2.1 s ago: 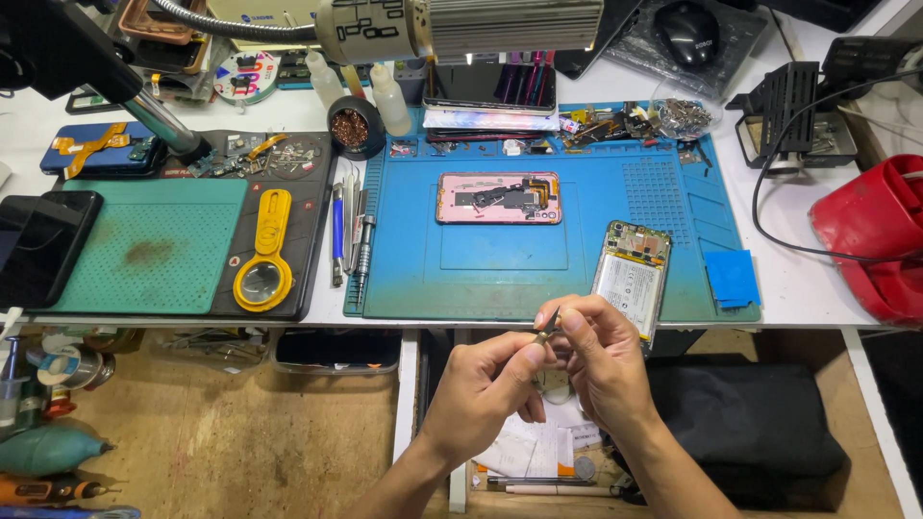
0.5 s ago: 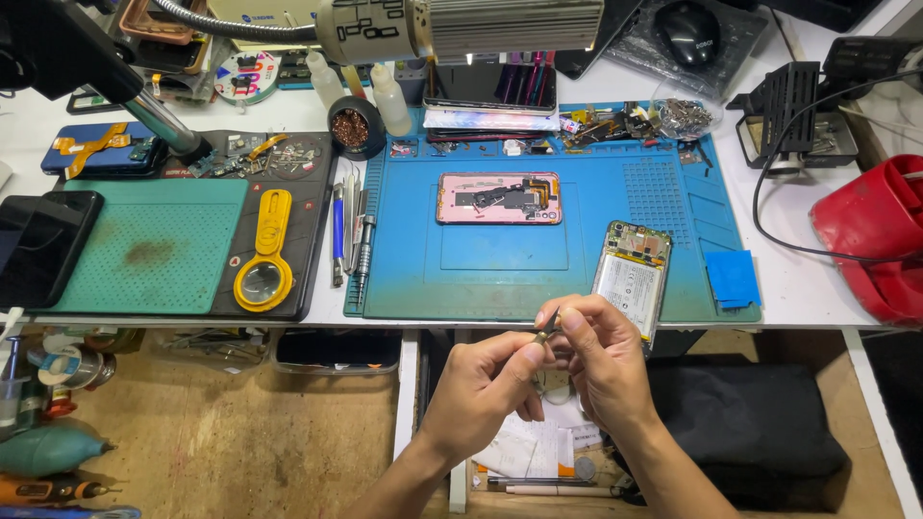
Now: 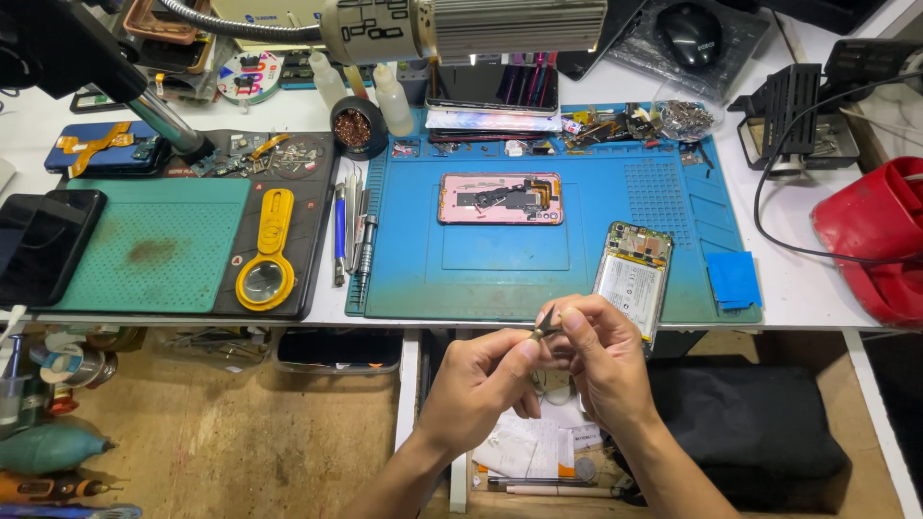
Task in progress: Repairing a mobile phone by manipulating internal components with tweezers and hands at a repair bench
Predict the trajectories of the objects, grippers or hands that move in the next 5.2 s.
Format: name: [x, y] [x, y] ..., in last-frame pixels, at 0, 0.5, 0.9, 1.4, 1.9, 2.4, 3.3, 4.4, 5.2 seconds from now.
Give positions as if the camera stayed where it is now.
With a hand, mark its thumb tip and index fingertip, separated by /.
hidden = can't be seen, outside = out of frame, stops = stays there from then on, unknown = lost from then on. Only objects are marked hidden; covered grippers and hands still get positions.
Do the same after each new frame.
craft knife with pointed blade: [539, 330] [542, 331] [501, 330] [500, 338] [499, 340] [500, 338] [496, 332] [491, 333] [484, 325]
thin earphone cable: [554, 333] [556, 333] [540, 347] [541, 358] [542, 362] [541, 360] [536, 356] [523, 353] [520, 353]
left hand: [533, 347]/[555, 361] [536, 347]/[561, 355] [531, 347]/[534, 330] [531, 352]/[537, 349] [535, 354]/[536, 359] [533, 353]/[537, 360] [526, 348]/[526, 356] [518, 338]/[521, 343] [514, 334]/[513, 345]
right hand: [571, 315]/[559, 325] [573, 314]/[559, 319] [555, 329]/[542, 347] [547, 340]/[536, 362] [547, 347]/[543, 372] [546, 347]/[542, 370] [542, 338]/[528, 368] [529, 338]/[528, 327] [526, 339]/[526, 333]

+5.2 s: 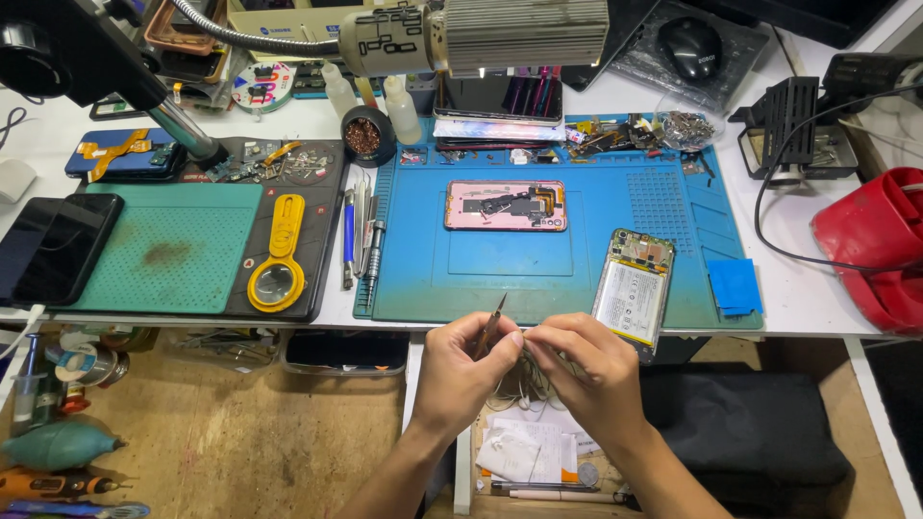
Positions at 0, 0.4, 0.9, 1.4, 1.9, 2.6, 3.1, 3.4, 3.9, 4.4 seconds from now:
craft knife with pointed blade: [490, 327] [491, 326] [493, 331] [492, 331] [494, 332] [494, 333] [494, 333] [494, 333] [490, 331] [493, 358]
left hand: [519, 336]/[518, 347] [520, 335]/[521, 342] [525, 343]/[525, 347] [526, 343]/[521, 351] [521, 346]/[522, 355] [521, 347]/[525, 353] [523, 349]/[524, 355] [524, 348]/[524, 357] [526, 351]/[523, 342] [524, 357]/[533, 345]
right hand: [531, 341]/[531, 335] [531, 340]/[528, 331] [545, 341]/[533, 347] [536, 345]/[535, 355] [534, 346]/[536, 359] [536, 346]/[538, 358] [535, 346]/[535, 359] stops

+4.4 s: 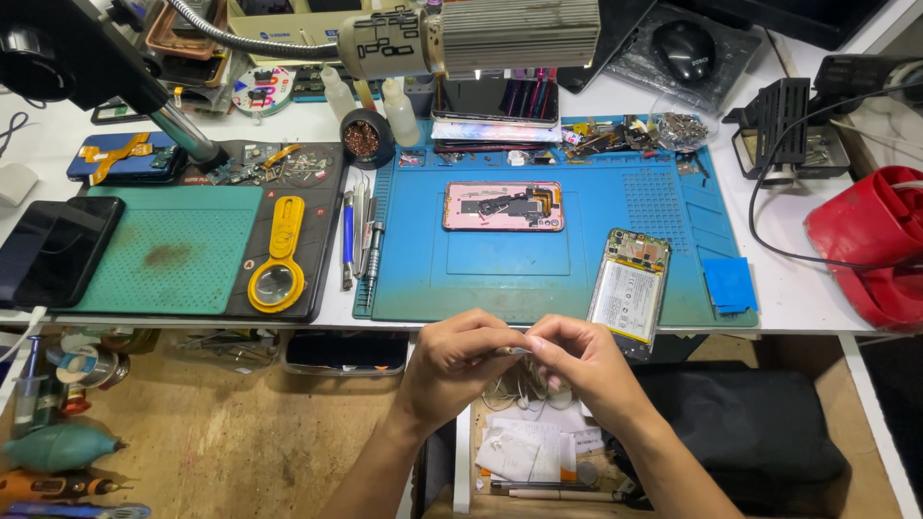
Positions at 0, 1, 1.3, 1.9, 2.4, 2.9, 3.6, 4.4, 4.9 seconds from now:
craft knife with pointed blade: [490, 355] [500, 335] [481, 326] [484, 339] [491, 342] [484, 351] [543, 407] [541, 402] [526, 370]
thin earphone cable: [525, 358] [535, 344] [527, 341] [525, 345] [529, 348] [528, 350] [590, 382] [587, 374] [564, 346]
left hand: [521, 354]/[529, 341] [534, 351]/[538, 353] [521, 335]/[521, 328] [525, 339]/[525, 326] [527, 343]/[529, 334] [528, 346]/[527, 334] [577, 393]/[591, 385] [564, 390]/[588, 379] [544, 370]/[567, 356]
right hand: [527, 343]/[528, 358] [543, 326]/[530, 330] [540, 329]/[529, 328] [535, 333]/[520, 330] [534, 336]/[533, 352] [533, 333]/[533, 345] [758, 250]/[758, 254] [755, 271]/[761, 289] [603, 276]/[589, 291]

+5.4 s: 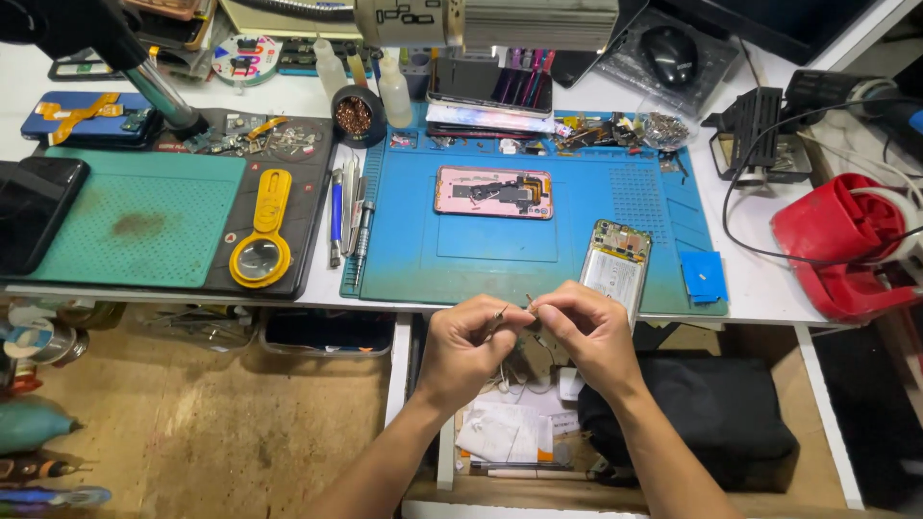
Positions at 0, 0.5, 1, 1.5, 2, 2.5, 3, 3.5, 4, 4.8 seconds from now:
craft knife with pointed blade: [490, 324] [482, 314] [480, 305] [487, 313] [485, 307] [479, 305] [495, 290] [520, 298] [531, 300] [533, 304]
left hand: [516, 329]/[527, 321] [521, 328]/[531, 306] [515, 315]/[516, 313] [528, 322]/[527, 323] [522, 315]/[522, 315] [510, 312]/[512, 311] [479, 289]/[511, 285] [520, 314]/[523, 300] [522, 312]/[529, 290] [523, 320]/[529, 291]
right hand: [539, 307]/[529, 310] [549, 306]/[541, 328] [550, 299]/[538, 319] [538, 303]/[527, 312] [541, 302]/[529, 306] [529, 313]/[519, 304] [541, 307]/[531, 311] [546, 299]/[541, 309] [556, 299]/[549, 306] [555, 309]/[550, 313]

